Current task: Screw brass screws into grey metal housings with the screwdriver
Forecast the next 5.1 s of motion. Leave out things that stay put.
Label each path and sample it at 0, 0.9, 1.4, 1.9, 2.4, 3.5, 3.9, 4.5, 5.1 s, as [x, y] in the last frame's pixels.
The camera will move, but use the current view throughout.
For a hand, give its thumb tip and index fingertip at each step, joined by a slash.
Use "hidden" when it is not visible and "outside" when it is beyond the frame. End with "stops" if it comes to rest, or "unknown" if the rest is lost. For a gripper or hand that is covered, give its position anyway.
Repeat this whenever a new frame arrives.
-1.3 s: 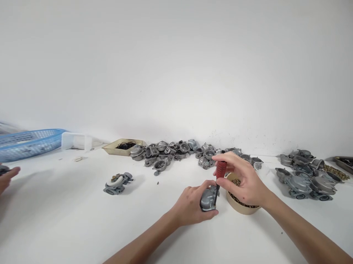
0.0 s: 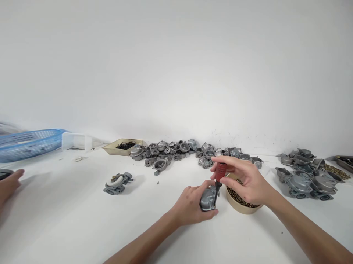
red-handled screwdriver: [219, 180] [220, 180] [221, 180] [220, 181] [231, 170] [252, 184] stops
grey metal housing with cover: [208, 199] [209, 199] [209, 198] [209, 198] [208, 197] [216, 218] [216, 225] [218, 224] [326, 168]
left hand: [215, 211]/[215, 186] [215, 210]/[215, 186] [215, 210]/[216, 185] [215, 208]/[215, 185] [213, 207]/[215, 185] [223, 232]/[224, 195] [218, 205]/[222, 197] [207, 191]/[217, 201] [206, 185]/[215, 198]
right hand: [220, 178]/[210, 160] [216, 181]/[210, 160] [218, 176]/[214, 164] [221, 175]/[215, 162] [234, 164]/[240, 154] [255, 186]/[246, 181] [220, 229]/[214, 205] [218, 242]/[219, 214] [309, 168]/[331, 155]

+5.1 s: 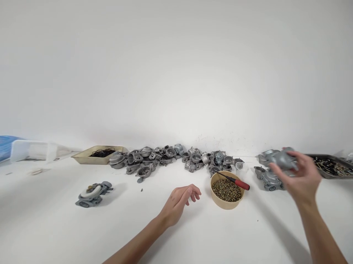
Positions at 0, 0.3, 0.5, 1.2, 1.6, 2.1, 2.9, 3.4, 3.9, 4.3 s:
grey metal housing with cover: [283, 161] [290, 167] [295, 171] [306, 179] [304, 178] stops
grey metal housing with white float: [94, 194] [94, 194] [94, 194] [94, 194] [94, 194] [94, 194] [94, 194] [100, 190] [106, 187] [178, 190]
left hand: [192, 185]/[200, 197] [193, 185]/[201, 199] [194, 187]/[201, 200] [194, 190]/[199, 203] [195, 192]/[199, 204] [197, 193]/[199, 206] [207, 211]/[194, 224] [131, 168]/[121, 164] [121, 182]/[116, 177] [181, 203]/[185, 184]

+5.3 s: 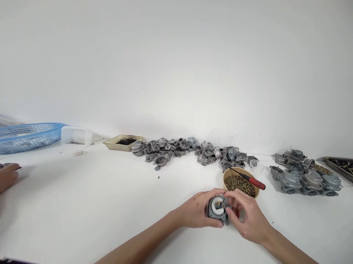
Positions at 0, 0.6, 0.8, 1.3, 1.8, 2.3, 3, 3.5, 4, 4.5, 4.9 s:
grey metal bowl cover: [161, 161] [161, 161] [162, 160] [165, 155] [213, 182] [214, 195] [226, 195] [223, 201] [225, 200] [219, 206] [219, 207]
left hand: [226, 232]/[228, 196] [163, 155]/[159, 152] [169, 160]/[163, 154] [172, 157]/[168, 151] [214, 180]/[214, 169] [213, 177]/[218, 184] [211, 178]/[209, 193] [215, 187]/[209, 200] [218, 219]/[221, 189] [220, 225]/[221, 199] [220, 226]/[221, 199]
right hand: [228, 207]/[222, 201] [227, 210]/[223, 206] [227, 210]/[224, 207] [227, 210]/[224, 207] [227, 209]/[224, 207] [232, 205]/[226, 188] [233, 206]/[235, 196] [227, 213]/[232, 206] [228, 213]/[234, 205] [221, 220]/[227, 212] [229, 207]/[232, 203]

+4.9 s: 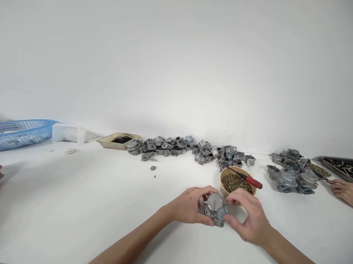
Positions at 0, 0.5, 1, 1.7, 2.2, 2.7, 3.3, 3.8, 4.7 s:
left hand: [217, 226]/[218, 199] [213, 225]/[219, 199] [210, 226]/[219, 200] [210, 225]/[219, 201] [210, 225]/[219, 201] [211, 225]/[220, 202] [212, 230]/[220, 198] [201, 236]/[216, 183] [211, 191]/[213, 189]
right hand: [226, 207]/[229, 203] [238, 185]/[233, 189] [230, 183]/[230, 185] [228, 178]/[226, 184] [220, 181]/[225, 184] [221, 181]/[224, 179] unknown

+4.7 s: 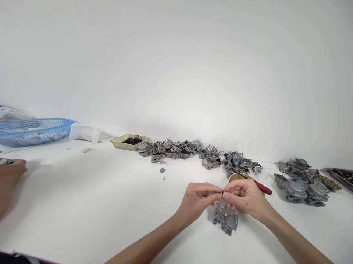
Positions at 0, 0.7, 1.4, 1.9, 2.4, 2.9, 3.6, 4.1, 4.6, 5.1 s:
red-handled screwdriver: [255, 183] [255, 183] [255, 183] [255, 183] [255, 183] [255, 183] [265, 174] [264, 194] [261, 194] [260, 194]
grey metal housing with white float: [225, 220] [225, 220] [225, 220] [225, 220] [225, 220] [226, 221] [224, 220] [219, 211] stops
grey metal bowl cover: [227, 212] [227, 212] [227, 212] [227, 212] [227, 212] [227, 213] [225, 212] [221, 203] stops
small brass screw: [222, 192] [216, 212] [215, 214] [216, 214] hidden hidden hidden hidden hidden hidden
small brass screw: [224, 191] [229, 197] [233, 202] [234, 204] [237, 213] hidden hidden [230, 213] stops
left hand: [225, 196]/[225, 194] [216, 210]/[218, 214] [216, 211]/[218, 221] [218, 211]/[219, 220] [215, 198]/[219, 203] [235, 231]/[236, 202] [232, 246]/[228, 204] [225, 229]/[221, 194] stops
right hand: [219, 199]/[220, 196] [239, 199]/[234, 200] [236, 202]/[232, 205] [236, 203]/[232, 207] [244, 213]/[239, 223] [261, 182]/[259, 179] [274, 174]/[272, 173] [280, 184]/[276, 183] [275, 185]/[270, 186] [274, 187]/[269, 187]

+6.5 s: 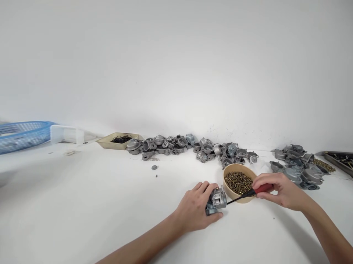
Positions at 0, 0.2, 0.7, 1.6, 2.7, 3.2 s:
left hand: [219, 214]/[217, 190] [217, 208]/[218, 190] [215, 209]/[217, 190] stops

